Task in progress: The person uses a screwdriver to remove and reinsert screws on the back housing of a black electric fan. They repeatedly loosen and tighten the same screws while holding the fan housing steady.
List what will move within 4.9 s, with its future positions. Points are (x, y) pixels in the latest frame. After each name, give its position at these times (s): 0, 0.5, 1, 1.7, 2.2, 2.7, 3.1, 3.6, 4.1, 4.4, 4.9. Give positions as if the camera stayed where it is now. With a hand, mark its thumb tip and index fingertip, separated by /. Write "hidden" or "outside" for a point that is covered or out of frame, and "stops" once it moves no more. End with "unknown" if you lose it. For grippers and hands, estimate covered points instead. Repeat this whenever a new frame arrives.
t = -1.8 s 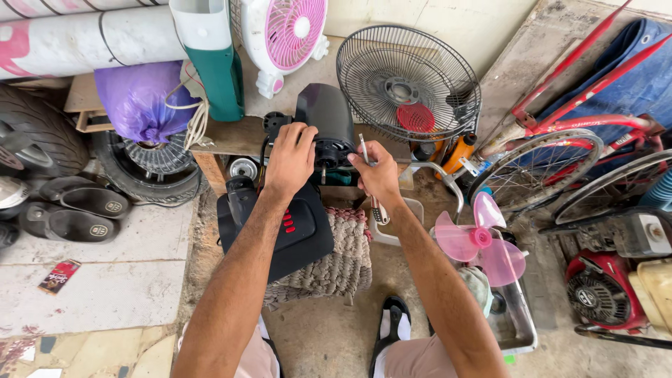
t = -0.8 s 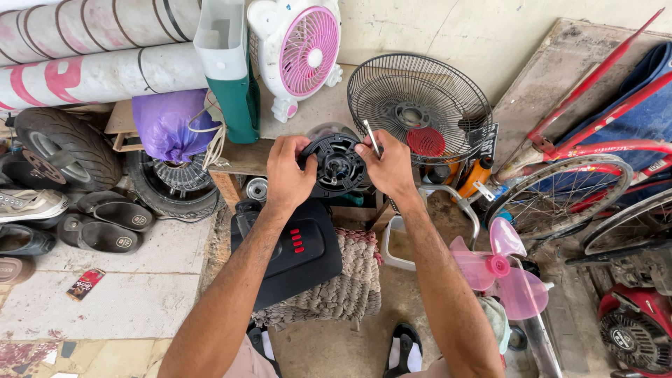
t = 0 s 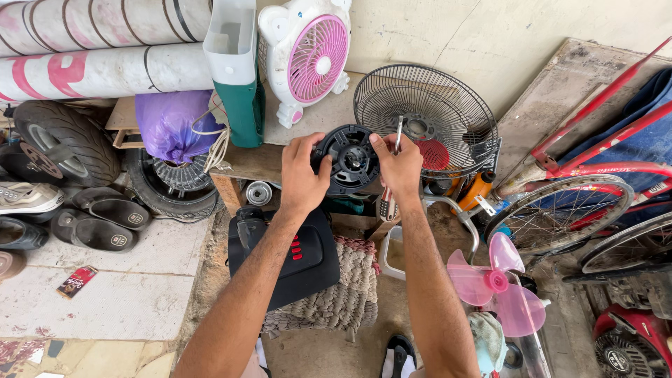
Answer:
black electric fan body: (349, 160) (341, 163) (305, 153) (305, 150) (311, 148) (315, 151) (308, 149) stops
screwdriver with stars-and-stripes handle: (392, 181) (385, 187) (369, 192) (357, 188) (361, 186) (366, 185) (360, 187) (362, 191) (357, 193) (355, 188) (354, 177)
left hand: (328, 161)/(322, 137) (318, 154)/(309, 136) (281, 151)/(279, 147) (287, 154)/(279, 143) (294, 154)/(283, 139) (298, 156)/(283, 139) (320, 164)/(274, 132) (326, 179)/(263, 130) (322, 181)/(269, 124) (322, 181)/(271, 120) (320, 183)/(273, 118)
right hand: (373, 135)/(378, 146) (365, 139)/(368, 155) (342, 153)/(343, 163) (332, 151)/(337, 158) (341, 149)/(347, 150) (347, 151)/(349, 152) (339, 153)/(341, 156) (351, 139)/(338, 157) (343, 154)/(339, 170) (343, 158)/(341, 175) (343, 153)/(343, 170)

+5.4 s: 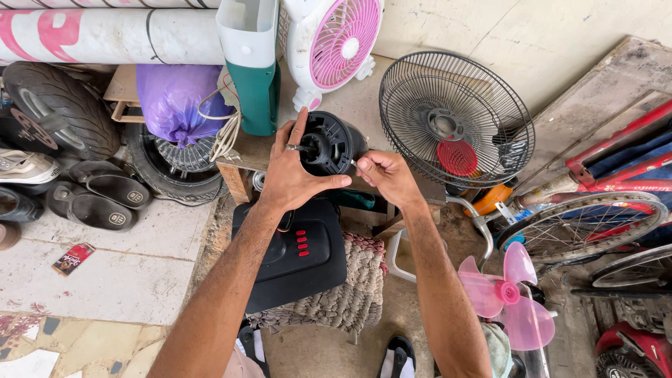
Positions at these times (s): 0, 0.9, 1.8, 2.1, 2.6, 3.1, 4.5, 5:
black electric fan body: (328, 146) (326, 146) (346, 137) (346, 138) (345, 139) (346, 138) (349, 140) (353, 135)
screwdriver with stars-and-stripes handle: (376, 178) (412, 189) (379, 201) (373, 201) (375, 203) (390, 224) (392, 223) (399, 204)
left hand: (348, 185)/(299, 108) (348, 177)/(298, 109) (369, 145)/(319, 102) (370, 148)/(320, 104) (368, 148)/(322, 107) (369, 146)/(320, 104) (372, 145)/(320, 107) (366, 149)/(321, 100)
right hand: (360, 162)/(360, 174) (359, 161)/(373, 168) (361, 192)/(356, 191) (355, 189)/(349, 187) (353, 190)/(350, 184) (356, 191)/(360, 196) (357, 196)/(360, 196) (369, 185)/(368, 186)

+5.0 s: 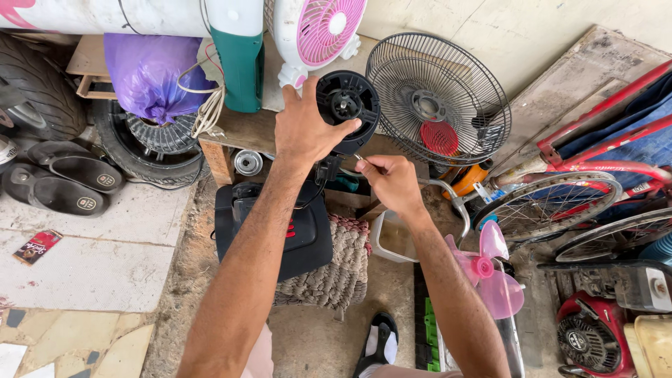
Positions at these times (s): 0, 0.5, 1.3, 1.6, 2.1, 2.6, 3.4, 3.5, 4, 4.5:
black electric fan body: (344, 111) (346, 108) (348, 110) (349, 112) (346, 114) (322, 101) (345, 115) (350, 117) (355, 118) (341, 118)
screwdriver with stars-and-stripes handle: (388, 182) (394, 193) (384, 194) (388, 200) (388, 205) (365, 205) (394, 188) (394, 188) (393, 182) (411, 148)
left hand: (357, 126)/(312, 74) (361, 114)/(303, 72) (360, 120)/(326, 61) (360, 123)/(324, 71) (356, 124)/(318, 77) (334, 101)/(280, 75) (350, 133)/(333, 68) (352, 136)/(339, 67) (382, 161)/(330, 75) (346, 163)/(329, 89)
right hand: (360, 163)/(359, 164) (372, 155)/(368, 157) (367, 157)/(360, 161) (372, 156)/(362, 157) (378, 162)/(364, 162) (350, 165)/(339, 165) (391, 131)/(380, 134) (386, 127)/(381, 131) (381, 125)/(382, 131) (439, 117)/(425, 118)

